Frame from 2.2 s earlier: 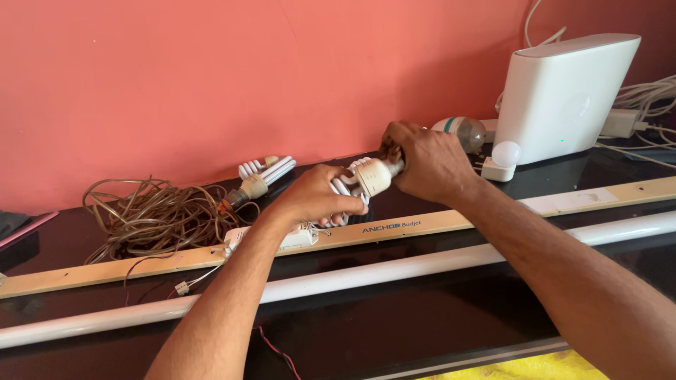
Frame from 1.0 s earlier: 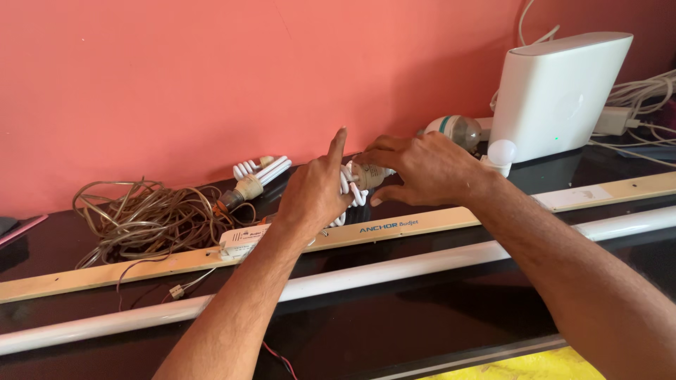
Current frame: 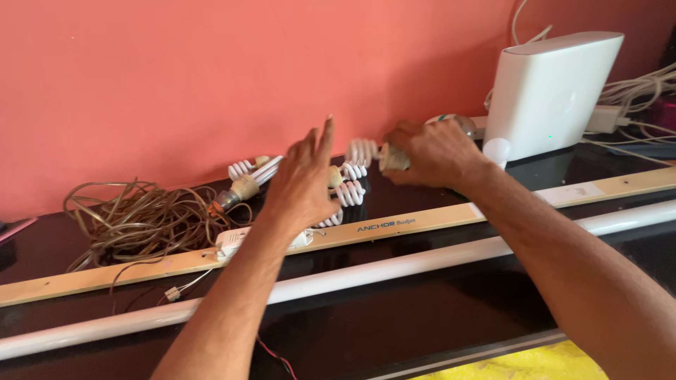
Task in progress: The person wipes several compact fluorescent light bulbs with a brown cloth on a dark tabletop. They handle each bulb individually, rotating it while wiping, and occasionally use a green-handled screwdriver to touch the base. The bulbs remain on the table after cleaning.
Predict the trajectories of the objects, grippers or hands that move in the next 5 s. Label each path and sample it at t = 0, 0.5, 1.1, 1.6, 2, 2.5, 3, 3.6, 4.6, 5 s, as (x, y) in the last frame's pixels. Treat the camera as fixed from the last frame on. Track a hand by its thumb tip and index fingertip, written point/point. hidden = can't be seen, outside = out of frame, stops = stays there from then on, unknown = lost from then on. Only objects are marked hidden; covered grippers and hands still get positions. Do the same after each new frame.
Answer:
spiral CFL bulb with white base: (380, 155) (427, 141) (432, 149) (432, 153) (431, 155) (430, 157) (424, 160) (450, 170) stops
spiral CFL bulb with yellowed base: (328, 217) (328, 217) (328, 217) (328, 217) (328, 217) (328, 217) (314, 219) (318, 221) (325, 209) (329, 212)
left hand: (333, 207)/(326, 115) (310, 176)/(304, 125) (276, 169)/(280, 139) (239, 166)/(235, 158) (246, 180)/(248, 167) (285, 192)/(279, 168) (304, 217)/(301, 204) (304, 219)/(294, 207) (323, 218)/(313, 193) (320, 230)/(310, 201)
right hand: (389, 178)/(396, 144) (435, 162)/(452, 151) (438, 169)/(462, 146) (438, 173)/(460, 154) (435, 175)/(458, 150) (432, 178)/(458, 152) (433, 176)/(442, 151) (373, 184)/(382, 172) (374, 192)/(385, 180) (387, 188)/(379, 158)

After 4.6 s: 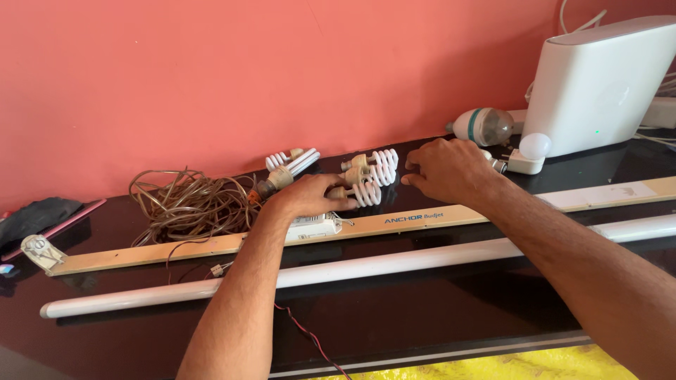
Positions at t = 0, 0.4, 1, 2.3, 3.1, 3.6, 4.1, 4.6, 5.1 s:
spiral CFL bulb with yellowed base: (354, 194) (357, 195) (358, 163) (377, 152) (375, 150) (381, 166) (389, 170) (386, 174) (394, 162)
grey and orange bulb holder: hidden hidden hidden (333, 167) (341, 169) (346, 173) (353, 176) (354, 183) (331, 162)
left hand: (354, 207)/(345, 183) (350, 219)/(342, 191) (362, 186)/(347, 159) (343, 192)/(331, 144) (353, 178)/(336, 167) (357, 192)/(343, 166) (354, 187)/(350, 163) (365, 196)/(348, 182) (356, 171)/(344, 157)
right hand: (405, 182)/(416, 171) (418, 178)/(410, 149) (407, 157)/(399, 151) (386, 143)/(392, 145) (415, 136)/(420, 157) (385, 200)/(383, 149) (379, 181)/(385, 167) (377, 195)/(378, 164) (387, 182)/(388, 152)

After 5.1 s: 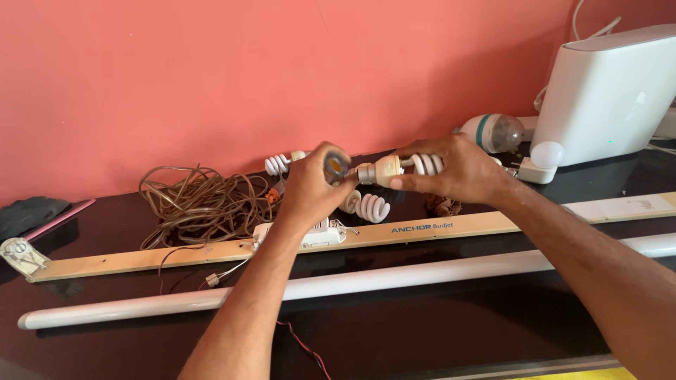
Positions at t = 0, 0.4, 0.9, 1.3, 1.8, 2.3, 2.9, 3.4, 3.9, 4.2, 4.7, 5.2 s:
spiral CFL bulb with yellowed base: (401, 169) (407, 146) (401, 149) (400, 151) (402, 153) (401, 152) (397, 167) (393, 174) (391, 179) stops
grey and orange bulb holder: (336, 167) (347, 167) (335, 167) (335, 164) (337, 166) (340, 160) (348, 171) (345, 178) (347, 182) (346, 182) (351, 184) (355, 183)
left hand: (362, 177)/(350, 162) (364, 185)/(358, 155) (356, 181)/(350, 156) (355, 177)/(352, 151) (346, 177)/(351, 150) (363, 180)/(352, 146) (365, 191)/(358, 155) (368, 194)/(356, 167) (372, 199)/(350, 176) (361, 197)/(350, 173) (353, 196)/(352, 173) (355, 194)/(354, 166)
right hand: (394, 189)/(395, 158) (404, 167)/(411, 140) (395, 173)/(399, 138) (396, 176)/(399, 137) (397, 178)/(399, 138) (397, 176)/(397, 137) (395, 188)/(393, 145) (390, 200)/(393, 156) (390, 202)/(387, 161) (390, 202)/(387, 161) (384, 205)/(383, 164) (385, 205)/(387, 167)

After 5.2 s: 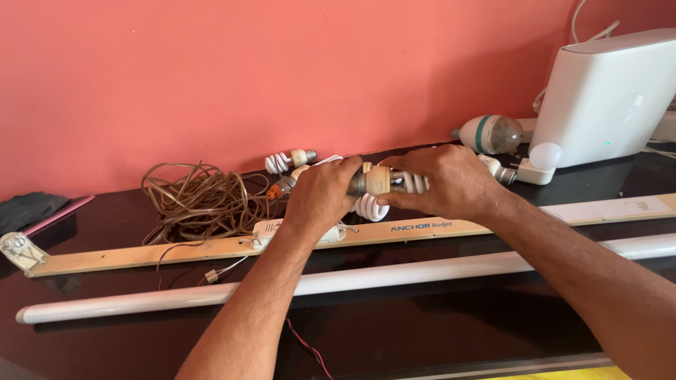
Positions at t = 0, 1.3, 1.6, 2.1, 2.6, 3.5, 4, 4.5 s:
spiral CFL bulb with yellowed base: (392, 180) (409, 163) (407, 163) (398, 164) (389, 149) (389, 145) (402, 167) (396, 175)
grey and orange bulb holder: (356, 183) (361, 170) (359, 169) (357, 170) (345, 163) (345, 157) (358, 173) (357, 175)
left hand: (356, 194)/(356, 166) (359, 187)/(357, 156) (363, 190)/(357, 156) (380, 188)/(372, 153) (368, 176)/(353, 143) (366, 170)/(351, 138) (380, 196)/(358, 123) (360, 191)/(357, 166)
right hand: (386, 205)/(389, 167) (402, 189)/(400, 147) (400, 188)/(399, 146) (387, 187)/(392, 134) (453, 306)/(438, 331) (441, 226)/(410, 224) (390, 191)/(394, 153) (390, 202)/(388, 161)

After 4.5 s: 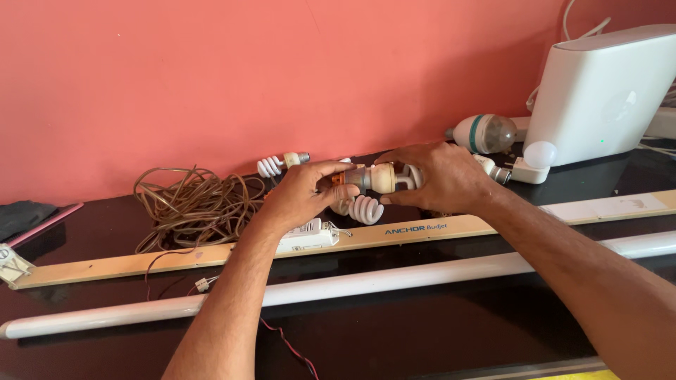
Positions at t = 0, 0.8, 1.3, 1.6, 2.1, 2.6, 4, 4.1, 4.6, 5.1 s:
spiral CFL bulb with yellowed base: (392, 177) (389, 183) (388, 187) (390, 181) (403, 156) (400, 157) (404, 189) (404, 190) (403, 190) (409, 182)
grey and orange bulb holder: (352, 178) (355, 185) (354, 188) (351, 182) (341, 187) (338, 188) (348, 176) stops
left hand: (356, 195)/(352, 169) (352, 198)/(346, 176) (362, 203)/(349, 188) (355, 196)/(347, 181) (369, 203)/(345, 191) (362, 202)/(356, 191) (369, 199)/(352, 168) (371, 198)/(355, 168) (372, 196)/(356, 164) (362, 197)/(353, 166)
right hand: (386, 205)/(384, 163) (379, 211)/(380, 173) (379, 212)/(377, 172) (384, 206)/(382, 166) (392, 178)/(404, 137) (389, 177)/(400, 136) (407, 211)/(399, 179) (405, 212)/(398, 180) (404, 212)/(396, 177) (414, 194)/(404, 160)

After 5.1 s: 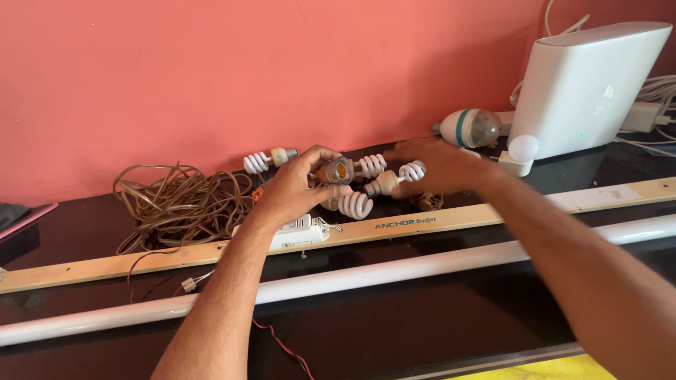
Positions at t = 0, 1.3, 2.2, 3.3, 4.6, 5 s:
green-handled screwdriver: hidden (420, 125) (354, 178) (344, 186) (366, 168) (362, 166)
left hand: (349, 192)/(340, 161) (343, 199)/(347, 171) (340, 197)/(346, 169) (339, 193)/(346, 166) (336, 180)/(340, 156) (338, 183)/(340, 154)
right hand: (400, 189)/(390, 155) (436, 144)/(445, 134) (374, 188)/(368, 170) (387, 206)/(355, 182) (402, 185)/(368, 161) (395, 185)/(362, 163)

